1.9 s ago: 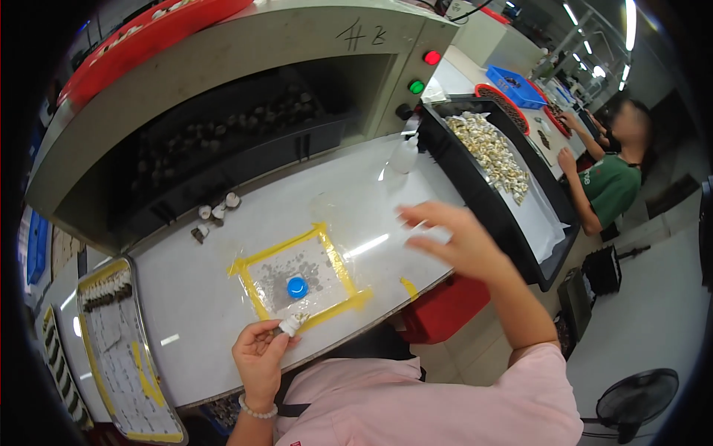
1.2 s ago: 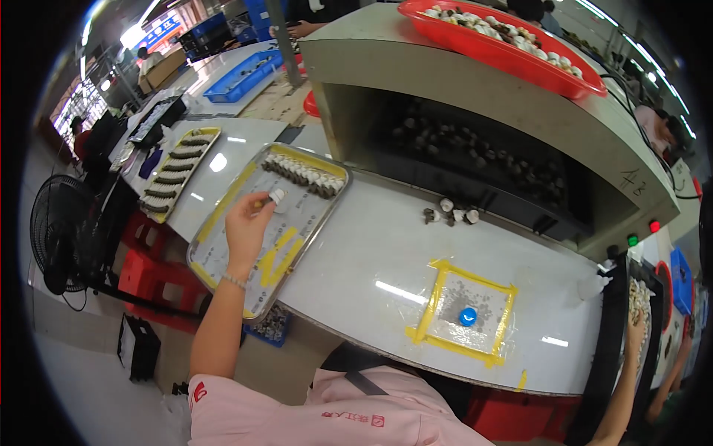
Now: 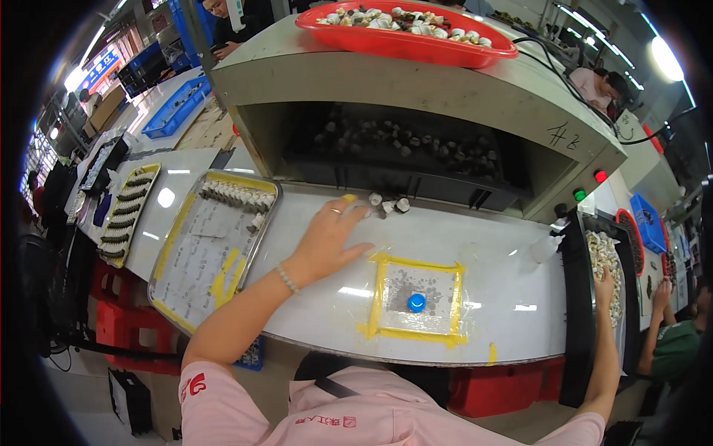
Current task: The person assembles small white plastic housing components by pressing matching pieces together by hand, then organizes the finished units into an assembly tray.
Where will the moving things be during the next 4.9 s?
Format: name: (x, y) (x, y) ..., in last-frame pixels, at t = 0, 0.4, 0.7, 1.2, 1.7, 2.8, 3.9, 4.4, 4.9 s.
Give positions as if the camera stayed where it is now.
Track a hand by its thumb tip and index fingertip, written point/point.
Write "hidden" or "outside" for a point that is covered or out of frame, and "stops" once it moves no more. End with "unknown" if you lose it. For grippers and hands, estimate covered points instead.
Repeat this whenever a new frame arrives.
white body piece with olive legs: hidden hidden hidden hidden (366, 302) (373, 315) (390, 321) stops
white and gold top piece: hidden hidden hidden hidden (477, 274) (451, 300) (420, 302) (409, 318) (403, 322)
handful of white and gold top pieces: hidden hidden (617, 254) (511, 284) (512, 276) (507, 284) stops
left hand: (365, 242)/(362, 209) (404, 220)/(398, 202) (388, 227)/(382, 215) (348, 264)/(345, 248) (362, 315)/(359, 292) (364, 315)/(383, 304) (378, 328)/(386, 311) (381, 326)/(389, 310) (384, 329)/(391, 316)
right hand: (594, 276)/(602, 269) (607, 273)/(611, 269) (609, 258)/(611, 250) (503, 291)/(508, 275) (496, 293)/(505, 268) (458, 310)/(448, 294) (427, 310)/(419, 296) (413, 327)/(406, 306) (407, 331)/(400, 311)

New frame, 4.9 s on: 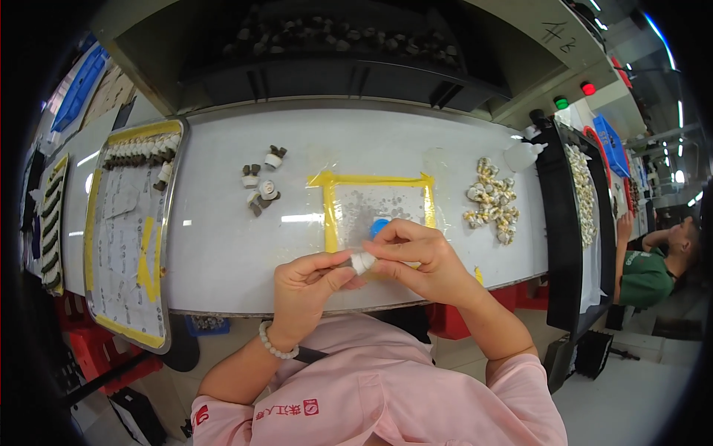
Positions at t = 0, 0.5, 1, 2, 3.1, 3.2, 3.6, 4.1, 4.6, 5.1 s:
white body piece with olive legs: (356, 263) (234, 251) (233, 249) stops
white body piece with olive legs: (255, 202) (255, 202) (287, 223) (357, 267) (363, 264) (362, 264) (364, 271) (260, 257) (246, 252) (245, 252)
white and gold top piece: (369, 260) (238, 236) (238, 234) stops
white and gold top piece: hidden (474, 219) (432, 233) (397, 232) (377, 259) (377, 259) (376, 268) (263, 243) (255, 236) (254, 236)
white and gold top piece: hidden hidden hidden hidden hidden hidden hidden (486, 205) (440, 229) (438, 231)
left hand: (347, 272)/(352, 253) (236, 266)/(229, 252) (272, 214)/(255, 191) (350, 284)/(355, 251) (351, 276)/(352, 253) (352, 276)/(353, 254) (353, 281)/(352, 261) (258, 273)/(254, 261) (257, 262)/(238, 245) (281, 208)/(267, 183)
right hand: (377, 270)/(363, 247) (475, 229)/(476, 213) (436, 239)/(431, 221) (405, 240)/(397, 225) (386, 269)/(371, 245) (385, 270)/(370, 246) (384, 277)/(373, 257) (485, 211)/(493, 206) (443, 238)/(440, 221) (436, 242)/(437, 221)

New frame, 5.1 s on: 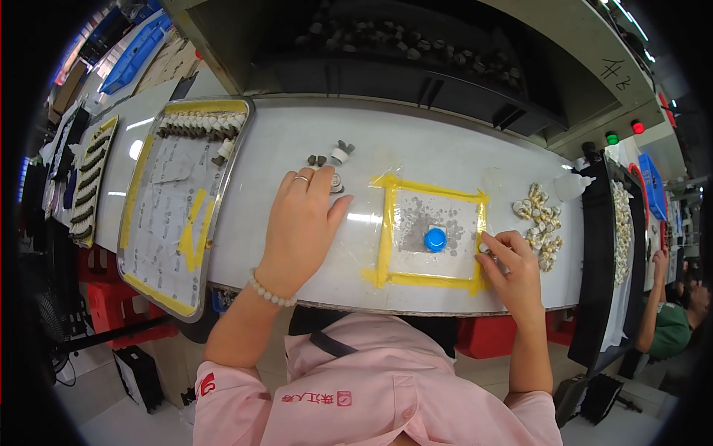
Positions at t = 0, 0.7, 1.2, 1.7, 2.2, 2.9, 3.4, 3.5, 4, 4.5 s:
white body piece with olive legs: (335, 183) (371, 227) (400, 256) (408, 268) (404, 277) (326, 256) (306, 244) stops
white body piece with olive legs: (316, 162) (316, 162) (316, 162) (316, 162) (316, 162) (316, 162) (316, 162) (316, 162) (313, 174) (380, 248)
white and gold top piece: (485, 248) (434, 239) (443, 248) (422, 265) (417, 274) (333, 241) (318, 231) stops
white and gold top piece: hidden hidden hidden hidden hidden (516, 235) (491, 244) (487, 252) (461, 245) (432, 239)
left hand: (340, 202)/(330, 175) (365, 239)/(372, 220) (395, 277)/(399, 250) (399, 284)/(401, 257) (396, 292)/(397, 269) (324, 268)/(322, 256) (311, 252)/(289, 227) (306, 237)/(285, 206) (311, 189)/(312, 165) (380, 266)/(384, 228)
right hand: (481, 258)/(486, 238) (441, 248)/(436, 232) (446, 260)/(444, 239) (425, 279)/(420, 253) (430, 285)/(423, 264) (517, 245)/(521, 231) (491, 256)/(497, 243) (487, 259)/(490, 244) (466, 256)/(464, 240) (440, 247)/(434, 231)

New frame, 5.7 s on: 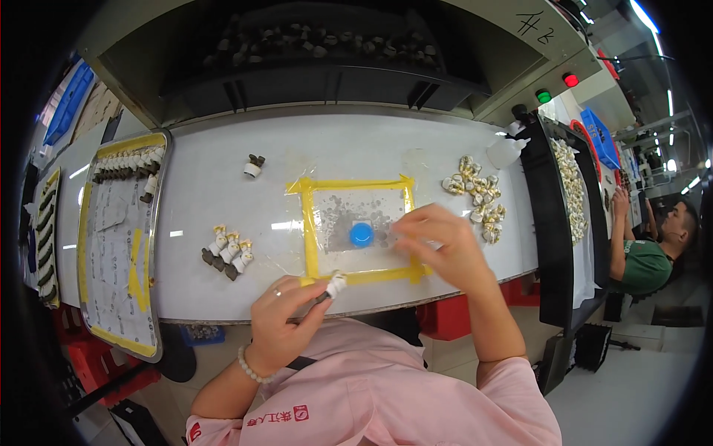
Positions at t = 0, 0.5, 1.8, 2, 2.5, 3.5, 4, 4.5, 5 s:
white body piece with olive legs: (331, 291) (262, 278) (253, 273) (252, 272) (252, 272) (252, 272) (252, 272) (252, 272) (258, 266)
white body piece with olive legs: (253, 166) (253, 166) (273, 223) (300, 266) (339, 272) (341, 272) (345, 275) (318, 276) (274, 279)
white and gold top piece: (339, 281) (271, 262) (261, 255) (260, 254) (260, 254) (260, 254) (260, 254) (260, 254) (268, 251)
white and gold top piece: hidden (451, 185) (364, 235) (379, 234) (377, 238) (366, 260) (356, 269) (338, 271) (287, 270)
left hand: (321, 302)/(322, 286) (263, 292)/(258, 281) (279, 235)/(285, 208) (294, 270)/(312, 249) (344, 288)/(338, 250) (324, 273)/(338, 257) (332, 282)/(339, 265) (278, 300)/(239, 256) (257, 278)/(236, 244)
right hand: (401, 245)/(396, 229) (456, 192)/(456, 181) (379, 243)/(367, 230) (386, 246)/(374, 227) (383, 252)/(373, 230) (374, 268)/(363, 246) (364, 280)/(349, 260) (344, 280)/(333, 264) (300, 276)/(287, 268)

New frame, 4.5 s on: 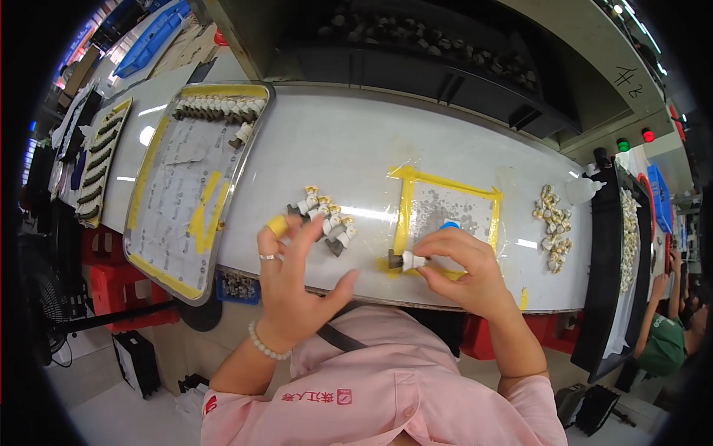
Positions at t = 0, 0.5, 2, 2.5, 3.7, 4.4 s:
white body piece with olive legs: (300, 207) (305, 207) (278, 200) (180, 145) hidden hidden
white body piece with olive legs: (312, 215) hidden (289, 210) (190, 145) hidden hidden
white body piece with olive legs: (326, 227) (326, 227) (300, 219) (201, 144) hidden hidden
white body piece with olive legs: (340, 242) (341, 237) (313, 229) (211, 143) hidden hidden
white body piece with olive legs: (403, 261) (357, 253) (325, 236) (221, 143) hidden hidden
white and gold top piece: (312, 195) (318, 195) (290, 186) hidden hidden hidden
white and gold top piece: (324, 204) (330, 205) (305, 195) hidden hidden hidden
white and gold top piece: (335, 214) (340, 216) (316, 205) hidden hidden hidden
white and gold top piece: (349, 226) (352, 226) (327, 213) hidden hidden hidden
white and gold top piece: (420, 261) (368, 249) (338, 222) hidden hidden hidden
left hand: (354, 275)/(332, 221) (334, 250)/(323, 211) (323, 244)/(296, 206) (224, 148)/(200, 140) (374, 51)/(367, 25) (415, 59)/(421, 30)
right hand: (422, 271)/(418, 253) (379, 258)/(370, 246) (431, 268)/(429, 251) (481, 269)/(483, 254) (504, 85)/(507, 60) (465, 84)/(469, 54)

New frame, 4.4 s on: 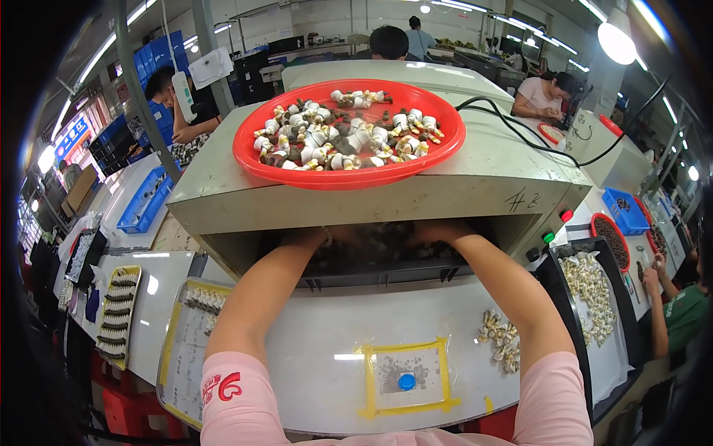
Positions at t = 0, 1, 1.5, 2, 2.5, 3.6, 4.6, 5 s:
handful of white and olive body pieces: hidden hidden hidden hidden hidden (376, 237) (357, 296) (320, 325)
left hand: (361, 239)/(362, 205) (374, 252)/(378, 221) (361, 258)/(367, 229) (358, 265)/(366, 236) (358, 265)/(366, 241) (367, 250)/(370, 234) (349, 312)/(349, 283) (319, 345)/(308, 305)
right hand: (406, 246)/(404, 214) (393, 248)/(390, 229) (390, 266)/(375, 228) (385, 266)/(380, 233) (382, 265)/(376, 236) (383, 247)/(378, 225) (362, 308)/(358, 273) (334, 338)/(318, 299)

